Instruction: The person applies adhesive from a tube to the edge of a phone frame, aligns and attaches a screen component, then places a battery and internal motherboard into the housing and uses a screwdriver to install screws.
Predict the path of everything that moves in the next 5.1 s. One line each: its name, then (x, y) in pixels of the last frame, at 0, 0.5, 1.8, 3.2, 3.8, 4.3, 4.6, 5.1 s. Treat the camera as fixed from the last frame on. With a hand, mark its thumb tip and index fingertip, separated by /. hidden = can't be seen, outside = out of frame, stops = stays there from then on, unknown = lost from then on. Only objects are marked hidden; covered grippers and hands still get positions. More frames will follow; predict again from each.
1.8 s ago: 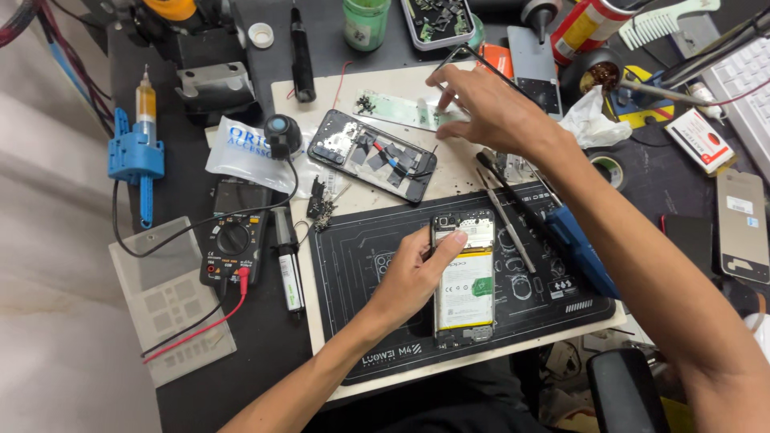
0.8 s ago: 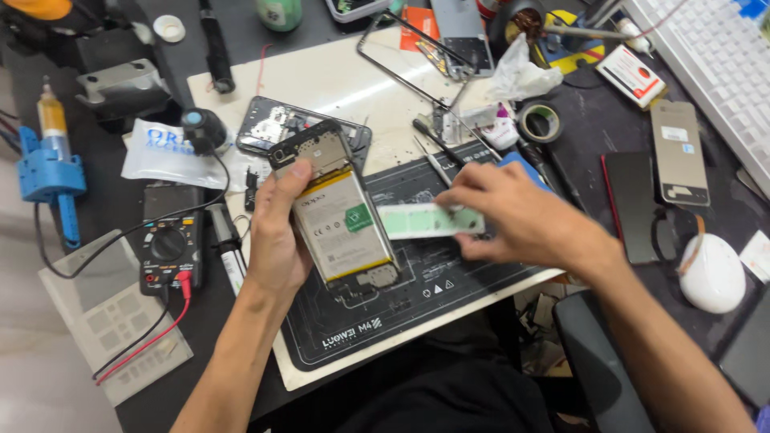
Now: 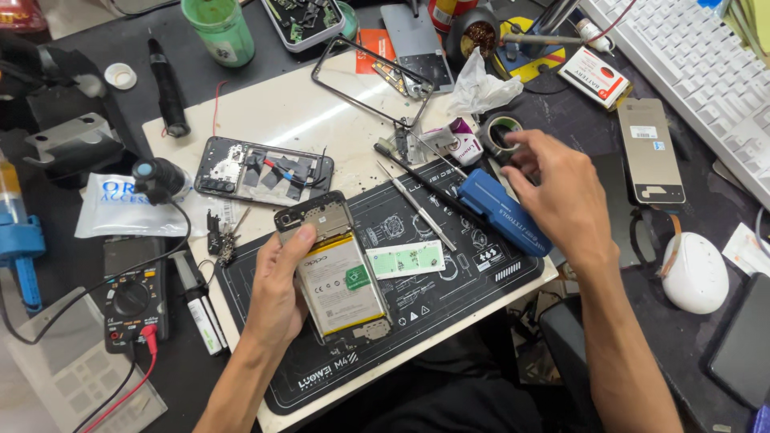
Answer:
opened phone with exposed battery: (333, 269) (332, 272) (337, 292) (363, 307) stops
dark precision screwdriver with silver cap: (520, 172) (485, 190) (437, 228) (442, 239) (443, 244) (439, 241) (435, 251) (418, 249)
left hand: (305, 234)/(329, 231) (307, 233)/(329, 232) (329, 245)/(355, 236) (383, 279)/(384, 275) (378, 274)/(385, 270) (376, 272)/(384, 252) (368, 261)/(370, 216) (368, 261)/(374, 221)
right hand: (504, 173)/(510, 139) (496, 175)/(500, 156) (432, 251)/(430, 220) (435, 260)/(441, 225) (432, 261)/(441, 229) (429, 260)/(437, 228) (436, 262)/(472, 234) (424, 266)/(448, 243)

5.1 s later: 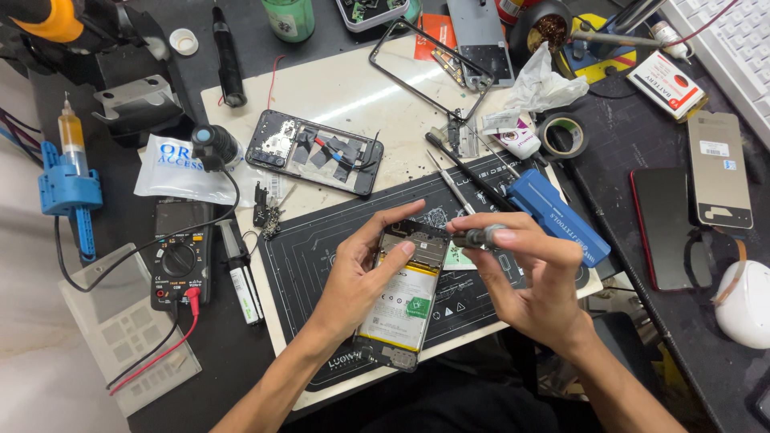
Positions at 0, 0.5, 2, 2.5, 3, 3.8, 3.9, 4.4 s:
opened phone with exposed battery: (402, 296) (402, 296) (401, 291) (396, 283) (396, 284) (382, 278) (382, 280) (402, 299)
dark precision screwdriver with silver cap: (470, 238) (476, 243) (470, 234) (462, 230) (457, 225) (465, 214) (466, 215) (502, 225)
left hand: (413, 247)/(422, 208) (413, 249)/(423, 211) (409, 246)/(417, 208) (403, 242)/(409, 201) (402, 243)/(409, 204) (386, 227)/(398, 205) (389, 231)/(400, 209) (429, 272)/(435, 254)
right hand: (471, 257)/(504, 235) (464, 263)/(506, 235) (448, 249)/(508, 223) (456, 248)/(510, 228) (455, 252)/(491, 226) (462, 228)/(491, 191) (465, 227)/(496, 190) (499, 237)/(560, 204)

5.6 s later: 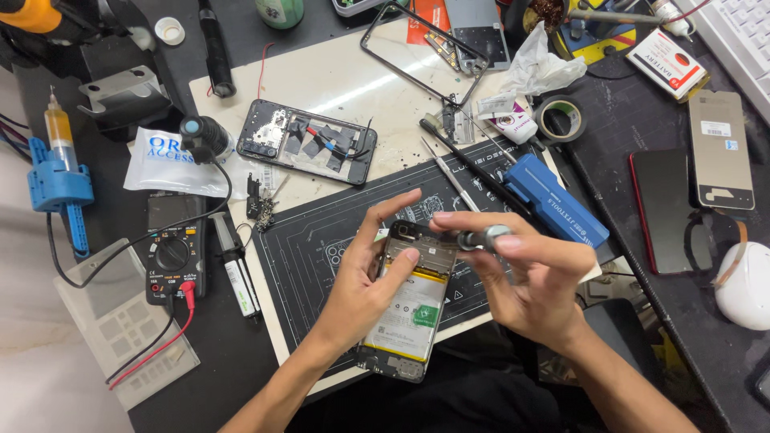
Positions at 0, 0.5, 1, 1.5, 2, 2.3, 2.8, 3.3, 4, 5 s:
opened phone with exposed battery: (409, 302) (410, 304) (408, 306) (407, 304) (408, 305) (407, 303) (407, 303) (406, 302) (399, 290) (359, 260)
dark precision screwdriver with silver cap: (472, 241) (459, 244) (443, 244) (448, 246) (445, 226) (468, 228) (475, 222) (479, 229) (474, 233) (409, 297)
left hand: (416, 255)/(415, 196) (422, 259)/(419, 193) (422, 263)/(420, 197) (422, 263)/(423, 199) (422, 261)/(420, 198) (418, 257)/(416, 194) (429, 263)/(432, 246) (423, 258)/(428, 253) (407, 246)/(404, 208) (347, 220)/(340, 176)
right hand: (470, 256)/(509, 237) (442, 279)/(482, 246) (448, 262)/(476, 237) (450, 265)/(475, 243) (434, 255)/(460, 219) (454, 252)/(501, 218) (462, 245)/(518, 205) (462, 253)/(522, 210) (454, 257)/(515, 219) (412, 316)/(428, 281)

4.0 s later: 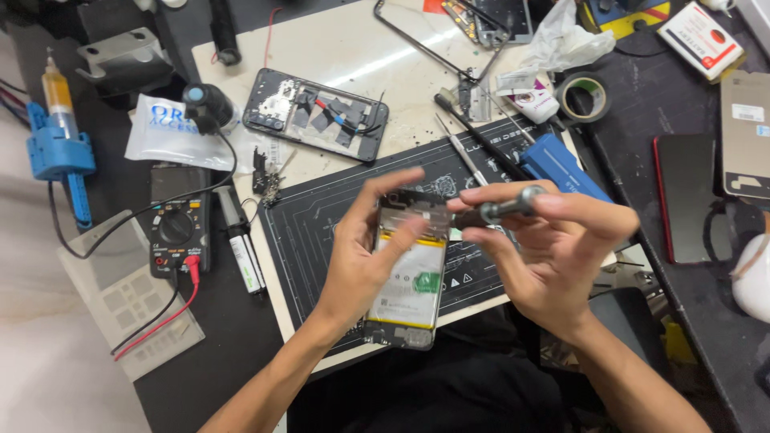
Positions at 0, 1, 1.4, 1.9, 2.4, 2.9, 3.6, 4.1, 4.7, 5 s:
opened phone with exposed battery: (408, 269) (367, 238) (367, 236) (366, 235) (366, 234) (366, 236) (326, 218) (334, 224) (385, 267) (402, 276)
dark precision screwdriver with silver cap: (492, 212) (419, 277) (442, 271) (436, 272) (439, 273) (446, 272) (446, 186) (479, 184) (480, 189) (506, 189)
left hand: (418, 224)/(416, 185) (356, 196)/(349, 149) (352, 195)/(345, 150) (352, 193)/(342, 151) (351, 193)/(343, 151) (353, 194)/(345, 152) (301, 176)/(282, 135) (308, 180)/(304, 147) (392, 211)/(407, 200) (427, 237)/(435, 223)
right hand: (469, 237)/(539, 197) (421, 296)/(441, 260) (441, 288)/(470, 255) (440, 292)/(453, 259) (442, 292)/(457, 260) (431, 303)/(474, 256) (445, 197)/(437, 179) (468, 198)/(469, 177) (467, 208)/(471, 184) (502, 195)/(508, 166)

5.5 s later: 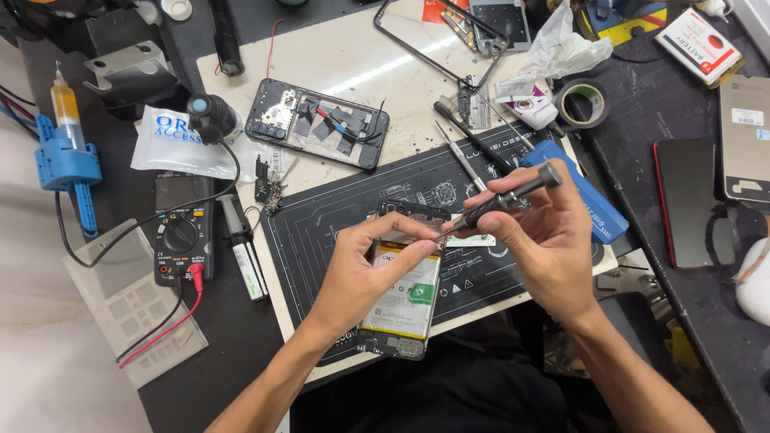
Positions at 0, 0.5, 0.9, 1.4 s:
opened phone with exposed battery: (404, 281) (403, 280) (404, 295) (405, 298)
dark precision screwdriver with silver cap: (499, 202) (493, 212) (440, 241) (428, 243)
left hand: (430, 249)/(435, 242) (430, 249)/(429, 216) (424, 257)/(406, 166) (438, 262)/(411, 171)
right hand: (488, 217)/(496, 188) (476, 233)/(485, 198) (442, 257)/(475, 234) (426, 266)/(452, 242)

